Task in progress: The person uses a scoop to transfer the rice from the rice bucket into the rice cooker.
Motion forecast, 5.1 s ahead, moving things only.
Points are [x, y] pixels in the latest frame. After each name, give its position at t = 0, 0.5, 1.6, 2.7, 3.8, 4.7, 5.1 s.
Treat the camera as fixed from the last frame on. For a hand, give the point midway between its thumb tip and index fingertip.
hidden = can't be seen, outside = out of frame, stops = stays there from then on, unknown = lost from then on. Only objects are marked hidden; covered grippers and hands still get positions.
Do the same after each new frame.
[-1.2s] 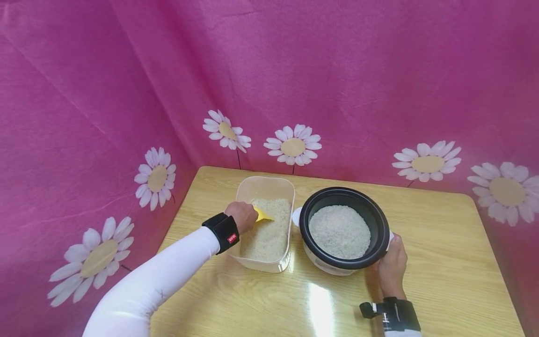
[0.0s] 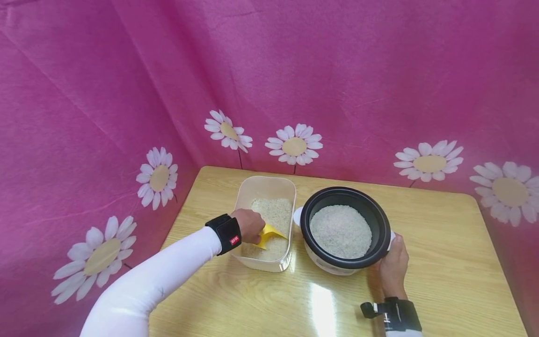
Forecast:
yellow plastic scoop: [266, 233] [264, 237] [263, 238] [263, 238] [261, 238] [262, 221] [256, 214]
left hand: [259, 233] [256, 234] [256, 236] [255, 235] [249, 239] [251, 230] [248, 228]

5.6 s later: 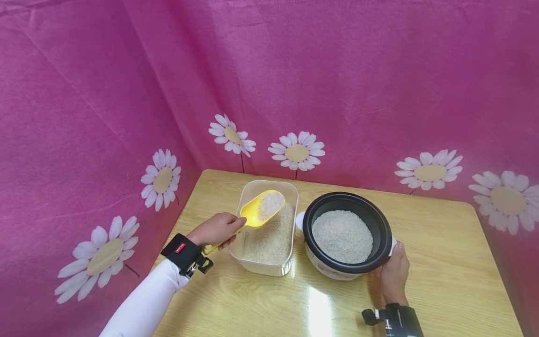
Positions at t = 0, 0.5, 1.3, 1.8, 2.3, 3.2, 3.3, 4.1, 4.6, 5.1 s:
yellow plastic scoop: [253, 213] [254, 213] [263, 215] [279, 213] [307, 215] [326, 226] [326, 226] [328, 221] [332, 223] [322, 212]
left hand: [247, 228] [248, 228] [256, 231] [270, 229] [296, 226] [313, 231] [314, 231] [314, 229] [316, 228] [306, 221]

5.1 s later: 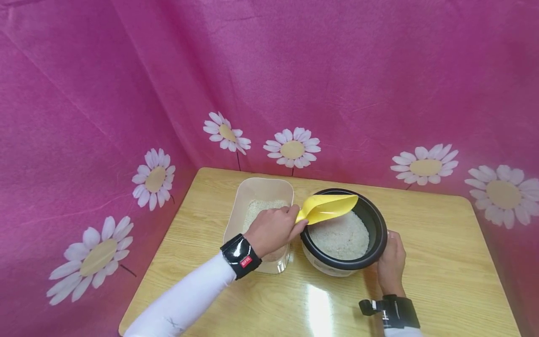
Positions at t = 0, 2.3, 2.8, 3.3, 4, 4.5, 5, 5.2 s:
yellow plastic scoop: [317, 210] hidden hidden [264, 236] [265, 234] [266, 232] [267, 228] [267, 227]

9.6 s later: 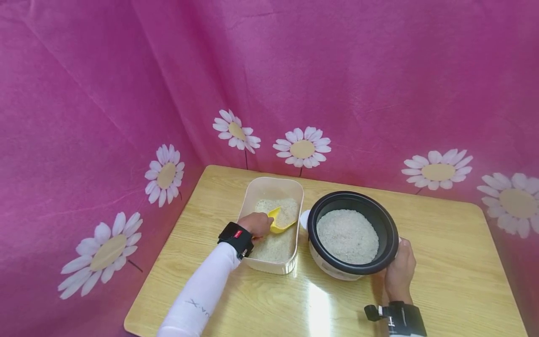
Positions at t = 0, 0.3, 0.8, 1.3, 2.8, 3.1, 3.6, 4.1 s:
yellow plastic scoop: [276, 221] [276, 220] [276, 217] [276, 212] [267, 212] [266, 211] [268, 210] [286, 208]
left hand: [272, 224] [272, 223] [271, 221] [270, 218] [259, 220] [258, 221] [260, 222] [275, 218]

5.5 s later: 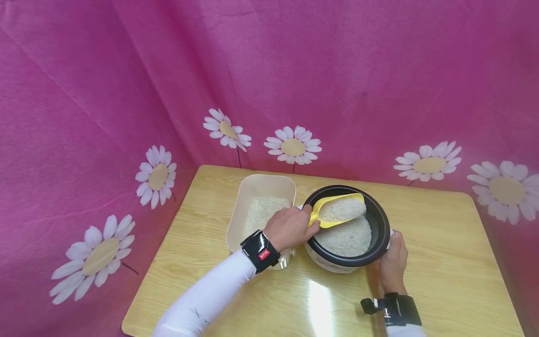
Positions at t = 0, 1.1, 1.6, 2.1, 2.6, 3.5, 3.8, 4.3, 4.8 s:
yellow plastic scoop: [327, 213] [324, 199] [320, 198] [325, 204] [321, 205] [272, 192] [257, 195] [256, 204] [255, 208]
left hand: [314, 219] [312, 208] [306, 210] [309, 209] [305, 213] [262, 206] [247, 206] [247, 211] [246, 212]

